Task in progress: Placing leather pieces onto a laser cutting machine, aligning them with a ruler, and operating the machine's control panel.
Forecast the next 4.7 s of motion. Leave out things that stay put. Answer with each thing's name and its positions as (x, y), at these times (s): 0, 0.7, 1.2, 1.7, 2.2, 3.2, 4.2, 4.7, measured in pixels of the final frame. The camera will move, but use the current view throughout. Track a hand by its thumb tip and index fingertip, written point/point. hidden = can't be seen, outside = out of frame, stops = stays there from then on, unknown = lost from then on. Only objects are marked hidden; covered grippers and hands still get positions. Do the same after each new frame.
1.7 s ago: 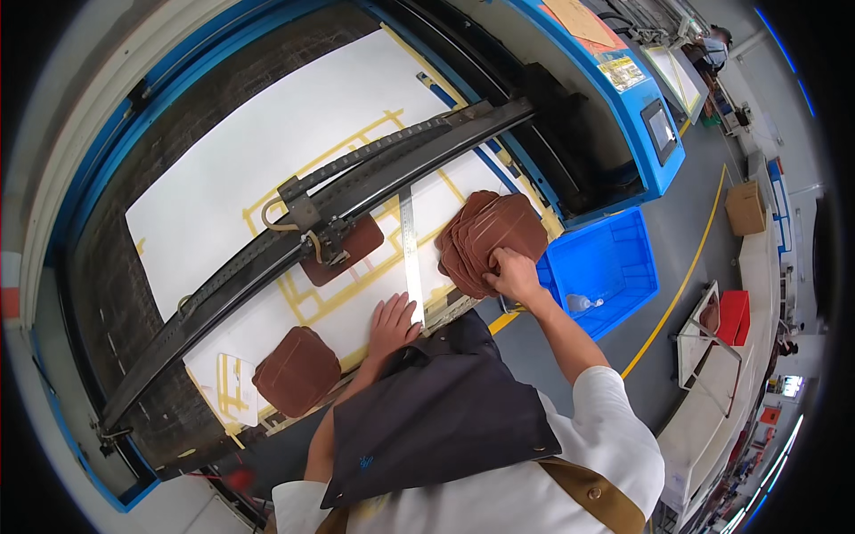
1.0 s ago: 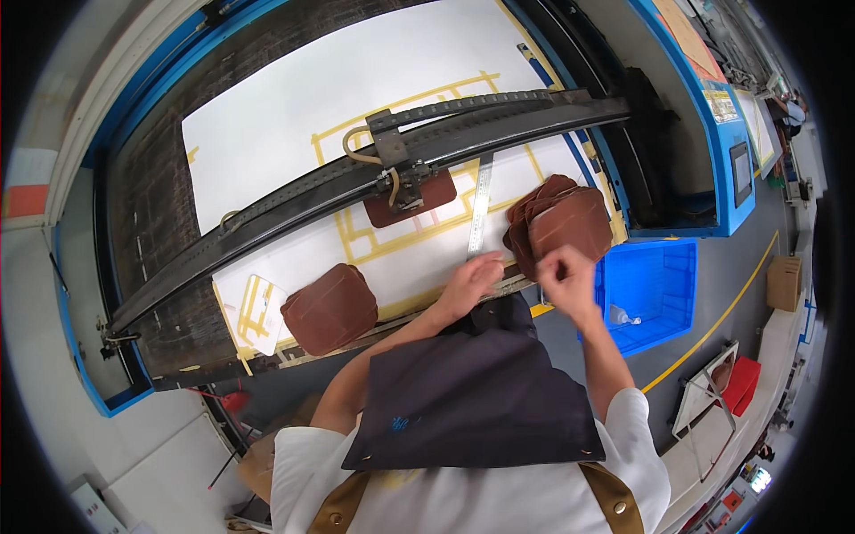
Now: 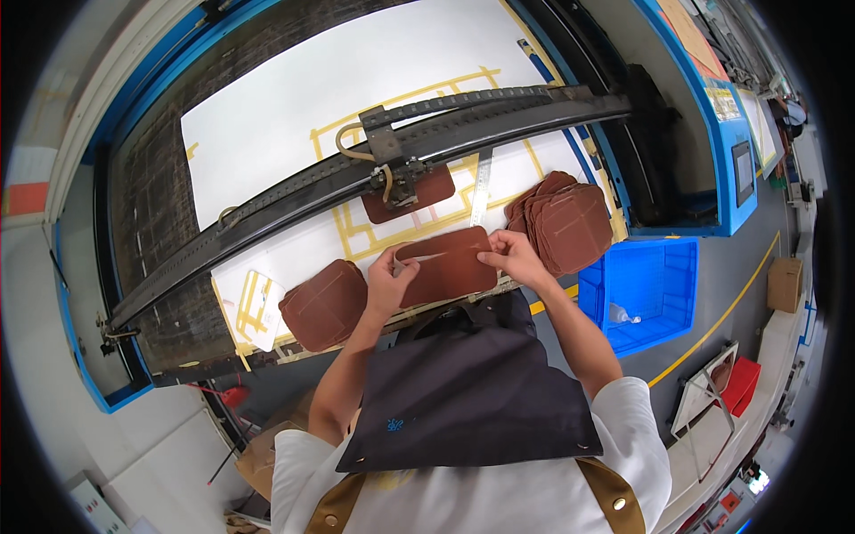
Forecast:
brown leather piece: (412, 195) (412, 195) (412, 195) (412, 195) (412, 195) (412, 195) (427, 178) (326, 304)
left hand: (416, 266)/(413, 244) (400, 255)/(393, 269) (407, 262)/(395, 264) (405, 265)/(399, 264) (399, 264)/(396, 254) (393, 252)/(383, 246) (421, 222)/(419, 218) (308, 329)/(291, 312)
right hand: (477, 255)/(486, 255) (464, 243)/(473, 248) (466, 247)/(478, 256) (470, 252)/(484, 259) (470, 252)/(483, 260) (471, 251)/(480, 259) (467, 254)/(475, 251) (458, 243)/(457, 235)

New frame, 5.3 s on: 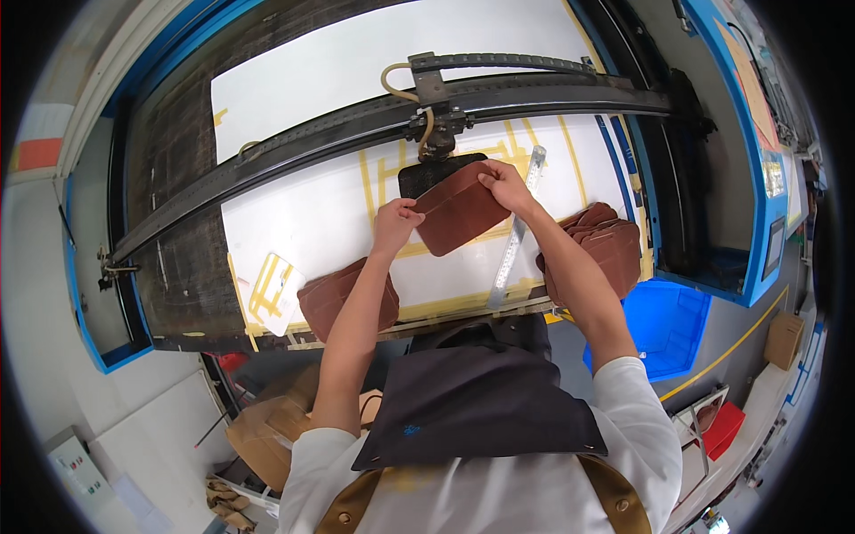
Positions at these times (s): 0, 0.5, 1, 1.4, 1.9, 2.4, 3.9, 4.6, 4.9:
brown leather piece: (461, 208) (458, 203) (445, 189) (443, 187) (447, 182) (443, 183) (438, 182) stops
steel ruler: (516, 232) (516, 232) (516, 232) (516, 232) (521, 223) (486, 210) (463, 210) (458, 213) (455, 212)
left hand: (423, 217)/(413, 199) (429, 211)/(422, 202) (411, 200)/(398, 180) (407, 206)/(392, 181) (447, 202)/(443, 177) (436, 196)/(431, 174) (431, 197)/(423, 169) (458, 245)/(456, 238) (457, 238)/(456, 230)
right hand: (478, 174)/(470, 170) (481, 170)/(474, 165) (487, 188)/(487, 171) (487, 193)/(489, 179) (507, 240)/(526, 213) (470, 219)/(478, 207) (448, 207)/(453, 173) (449, 214)/(454, 191) (458, 203)/(458, 191)

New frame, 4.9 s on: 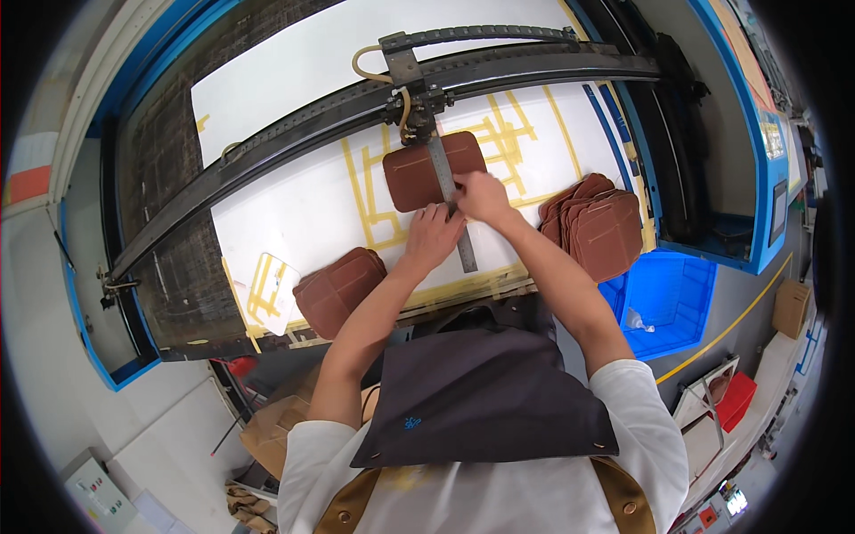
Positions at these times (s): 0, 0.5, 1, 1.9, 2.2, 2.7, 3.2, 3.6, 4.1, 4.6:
steel ruler: (452, 199) (451, 201) (450, 201) (450, 200) (447, 201) (447, 201) (446, 202) (446, 199) (444, 200) (486, 196)
left hand: (461, 224)/(459, 215) (459, 223)/(463, 209) (458, 224)/(461, 209) (456, 223)/(456, 213) (431, 194)/(426, 172) (440, 229)/(439, 203) (415, 178)/(391, 150) (426, 192)/(419, 164) (453, 243)/(460, 228) (468, 280)/(465, 257)
right hand: (459, 187)/(459, 174) (482, 162)/(484, 157) (474, 185)/(484, 165) (445, 180)/(444, 160) (447, 182)/(443, 160) (445, 182)/(446, 157) (445, 183)/(445, 162) (445, 183)/(444, 162) (445, 181)/(443, 165) (492, 190)/(494, 190)

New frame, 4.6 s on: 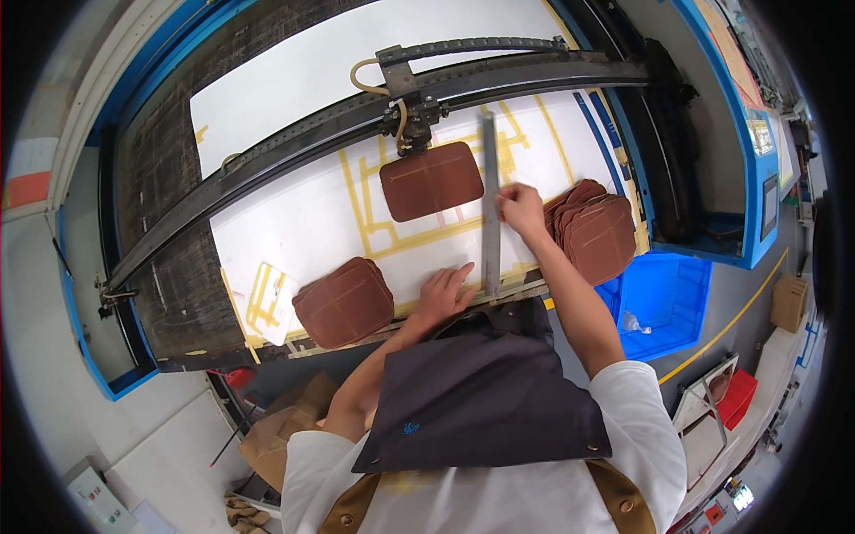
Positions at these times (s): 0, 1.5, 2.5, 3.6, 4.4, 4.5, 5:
brown leather piece: (601, 238) (601, 238) (612, 228) (547, 264) (492, 247) (490, 246) (485, 245)
steel ruler: (490, 204) (539, 184) stops
left hand: (474, 287)/(470, 264) (488, 280)/(488, 265) (495, 277)/(496, 262) (516, 251)/(512, 245) (450, 237)/(451, 251) (447, 236)/(447, 251) (443, 236)/(444, 250)
right hand: (496, 199)/(497, 198) (661, 230)/(664, 220) (641, 243)/(644, 262) (583, 262)/(578, 250) (529, 223)/(525, 236) (524, 224)/(520, 233) (519, 221)/(516, 230)

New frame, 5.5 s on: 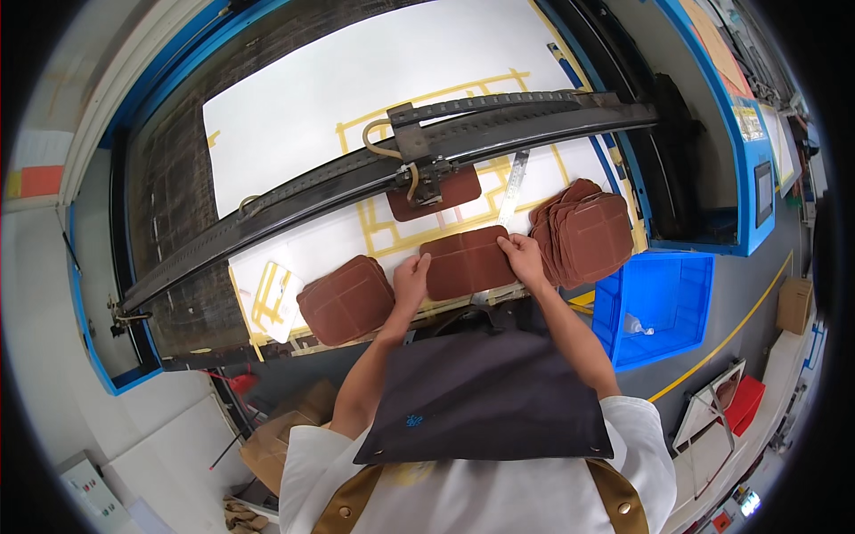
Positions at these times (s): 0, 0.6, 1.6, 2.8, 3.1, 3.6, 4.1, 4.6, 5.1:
brown leather piece: (436, 194) (436, 194) (436, 194) (436, 194) (434, 183) (449, 178) (338, 293) (322, 288) (322, 288)
brown leather piece: (468, 263) (464, 261) (462, 262) (465, 262) (466, 262) (470, 263) (468, 266) (445, 264) (429, 184)
left hand: (426, 255)/(425, 266) (423, 254)/(428, 265) (420, 254)/(426, 263) (401, 205)/(384, 196) (401, 182)/(370, 163) (429, 204)/(424, 203) (312, 306)/(313, 299) (391, 290)/(359, 260) (399, 200)/(390, 189)
right hand: (499, 238)/(500, 249) (496, 238)/(498, 248) (495, 238)/(498, 248) (497, 240)/(502, 250) (498, 241)/(502, 252) (497, 247)/(500, 251) (499, 248)/(499, 249) (474, 255)/(477, 250) (467, 173)/(464, 163)

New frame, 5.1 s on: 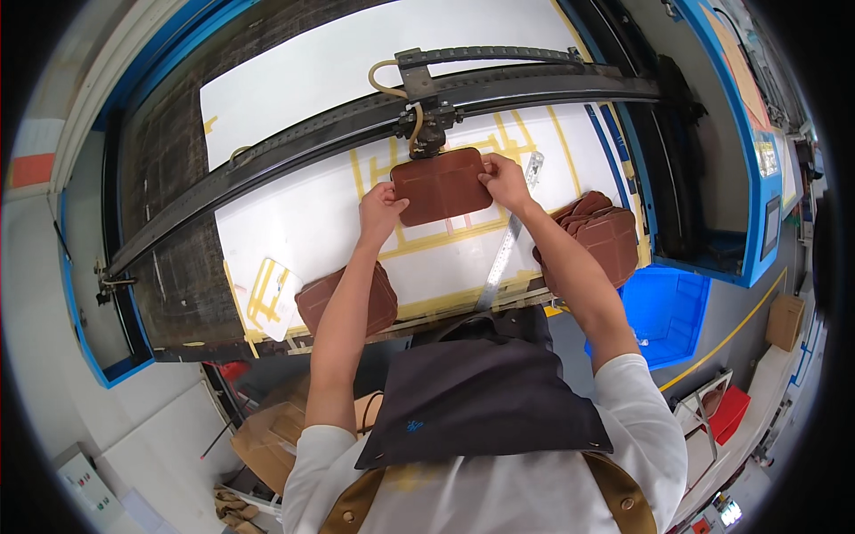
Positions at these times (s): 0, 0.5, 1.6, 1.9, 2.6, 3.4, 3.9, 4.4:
steel ruler: (510, 235) (510, 235) (502, 217) (464, 210) (455, 207) (464, 207) stops
left hand: (409, 201)/(400, 188) (407, 201)/(393, 191) (439, 193)/(433, 171) (435, 191)/(431, 169) (434, 191)/(432, 168) (422, 191)/(429, 172) (462, 241)/(466, 231) (453, 233)/(461, 223)
right hand: (480, 177)/(478, 167) (480, 176)/(480, 166) (493, 228)/(502, 208) (456, 212)/(460, 182) (445, 199)/(448, 168) (450, 197)/(454, 163) (450, 202)/(454, 180) (484, 174)/(482, 166)

